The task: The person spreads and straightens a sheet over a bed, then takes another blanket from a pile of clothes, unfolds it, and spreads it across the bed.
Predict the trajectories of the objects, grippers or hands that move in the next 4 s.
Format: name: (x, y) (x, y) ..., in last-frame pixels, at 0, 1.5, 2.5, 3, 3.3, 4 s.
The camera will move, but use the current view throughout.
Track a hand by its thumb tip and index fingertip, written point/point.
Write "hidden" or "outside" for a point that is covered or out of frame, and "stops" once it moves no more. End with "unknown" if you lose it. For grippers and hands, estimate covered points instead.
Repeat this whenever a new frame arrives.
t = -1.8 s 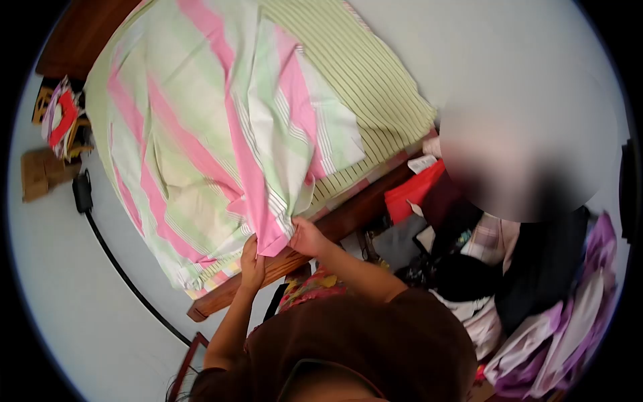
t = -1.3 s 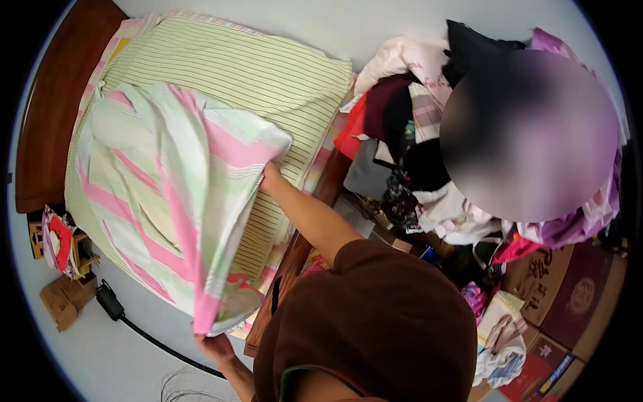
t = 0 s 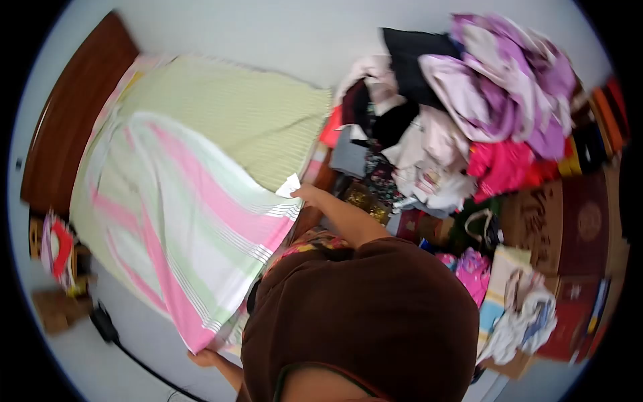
pink, green and white striped sheet: (181, 216) (208, 131) (216, 137) (217, 154) (221, 166) (218, 168)
left hand: (193, 347)/(189, 347) (268, 186)/(270, 178) (312, 208)/(315, 203) (295, 203)/(290, 202) (286, 225)/(287, 231) (278, 177)/(280, 179)
right hand: (289, 194)/(291, 193) (351, 45)/(353, 48) (336, 84)/(341, 75) (325, 103)/(324, 98) (294, 135)/(290, 130) (247, 145)/(244, 145)

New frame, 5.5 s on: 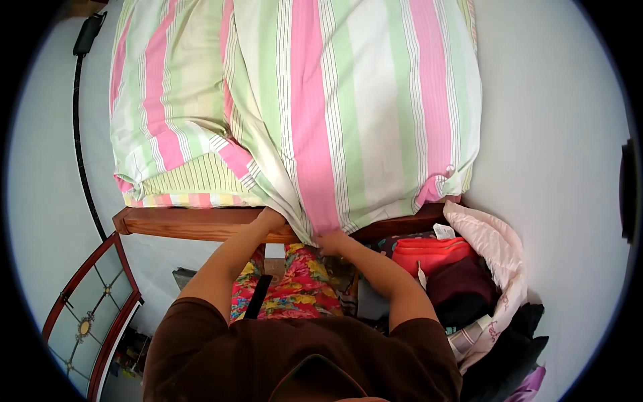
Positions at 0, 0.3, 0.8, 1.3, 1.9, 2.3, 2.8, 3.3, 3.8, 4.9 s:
pink, green and white striped sheet: (291, 90) (297, 104) (277, 110) (243, 118) (165, 129) (111, 177) (112, 133) (111, 106) (83, 133) (31, 209)
left hand: (289, 219)/(294, 208) (266, 197)/(270, 184) (266, 232)/(267, 229) (272, 239)/(272, 233) (185, 289)/(186, 284) (176, 316)/(179, 313) (168, 306)/(171, 302) (136, 288)/(140, 286) (116, 275)/(119, 274) (55, 235)/(60, 231)
right hand: (320, 249)/(314, 239) (374, 182)/(371, 178) (429, 207)/(432, 201) (308, 195)/(305, 182) (254, 241)/(262, 232) (151, 261)/(150, 251) (121, 205)/(120, 193) (115, 171)/(111, 160) (105, 206)/(104, 198) (58, 243)/(56, 243)

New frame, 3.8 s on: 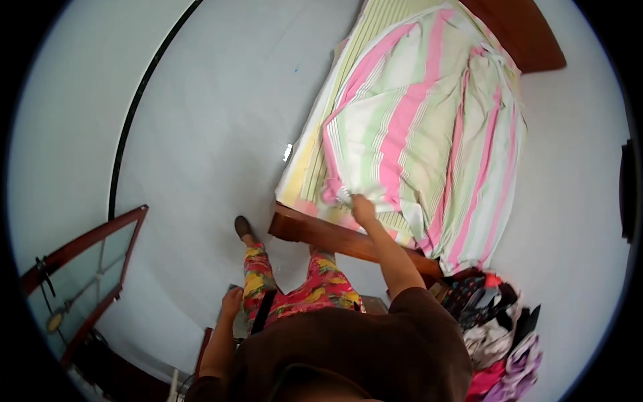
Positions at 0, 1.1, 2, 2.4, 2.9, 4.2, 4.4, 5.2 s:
pink, green and white striped sheet: (427, 136) (429, 145) (446, 71) (429, 139) stops
left hand: (238, 290)/(238, 288) (200, 187)/(212, 186) (163, 71)/(162, 76) outside outside outside outside outside/(442, 1)
right hand: (357, 206)/(351, 195) (243, 216)/(240, 214) (320, 246)/(323, 253) (281, 58)/(285, 61) (376, 45)/(375, 51) outside outside outside

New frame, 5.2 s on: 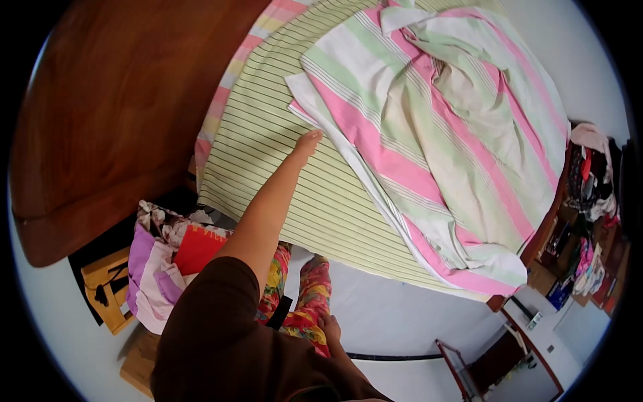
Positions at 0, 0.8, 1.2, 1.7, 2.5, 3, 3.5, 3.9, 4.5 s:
pink, green and white striped sheet: (442, 131) (434, 152) (450, 164) (446, 187) (404, 162) (386, 157) (381, 153) (378, 153) (402, 172)
left hand: (323, 133)/(322, 132) (287, 285)/(291, 278) (291, 201)/(295, 213) (371, 93)/(375, 107) (209, 26)/(206, 26) (229, 63)/(224, 50) (240, 216)/(242, 208) (230, 224)/(223, 221) (206, 201)/(203, 199)
right hand: (318, 319)/(322, 315) (317, 269)/(309, 260) (308, 284)/(312, 276) (274, 315)/(276, 313) (227, 259)/(232, 262) (247, 253)/(251, 252) (273, 260)/(277, 258) (295, 277)/(299, 277) (300, 284)/(301, 283)

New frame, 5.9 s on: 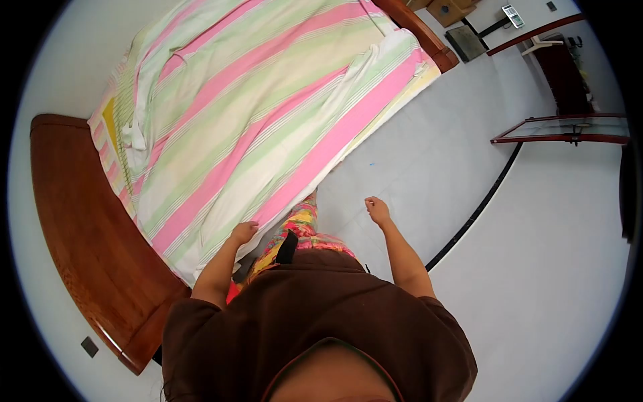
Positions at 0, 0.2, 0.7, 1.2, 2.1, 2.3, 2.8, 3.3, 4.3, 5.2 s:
pink, green and white striped sheet: (256, 106) (256, 106) (256, 106) (256, 106) (324, 60) (319, 65) (331, 36) (307, 31) (349, 33) outside
left hand: (257, 229)/(257, 225) (262, 210)/(261, 207) (298, 140)/(297, 138) (342, 144)/(338, 146) (373, 110)/(369, 113) (369, 110)/(365, 112) (392, 84)/(388, 85) (436, 54)/(440, 55) (499, 50)/(500, 52) (395, 9)/(392, 10)
right hand: (366, 202)/(367, 201) (369, 189)/(369, 189) (403, 132)/(400, 132) (420, 79)/(418, 78) (469, 67)/(468, 67) (494, 76)/(494, 76) (451, 48)/(446, 46) (450, 44)/(444, 45) (466, 29)/(462, 32) (482, 38)/(477, 34)

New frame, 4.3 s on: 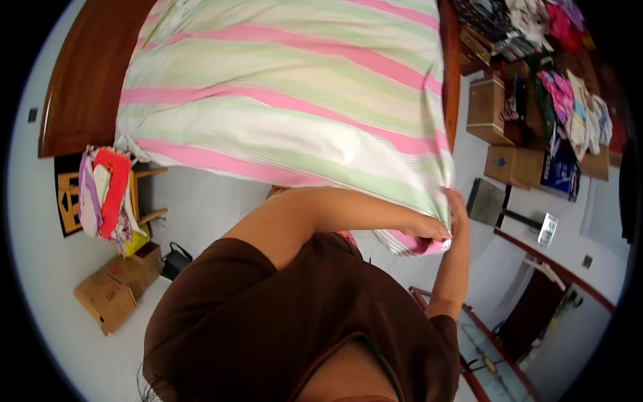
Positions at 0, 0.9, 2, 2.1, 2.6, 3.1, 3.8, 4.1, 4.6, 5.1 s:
pink, green and white striped sheet: (296, 80) (367, 64) (433, 102) (429, 98) (423, 107) (416, 86) (300, 76) stops
left hand: (440, 243)/(438, 247) (407, 102)/(406, 101) (463, 59)/(458, 61) (458, 52)/(453, 53) (459, 85)/(459, 85) (458, 101)/(458, 98) (386, 194)/(382, 189) (375, 198)/(373, 192) (342, 243)/(340, 236) (362, 244)/(358, 237)
right hand: (444, 189)/(439, 187) (438, 214)/(439, 204) (431, 206)/(431, 205) (424, 206)/(423, 204) (431, 204)/(428, 203) (430, 207)/(428, 208) (429, 207)/(427, 207) (425, 219)/(423, 218) (420, 251)/(417, 250) (442, 252)/(440, 249)

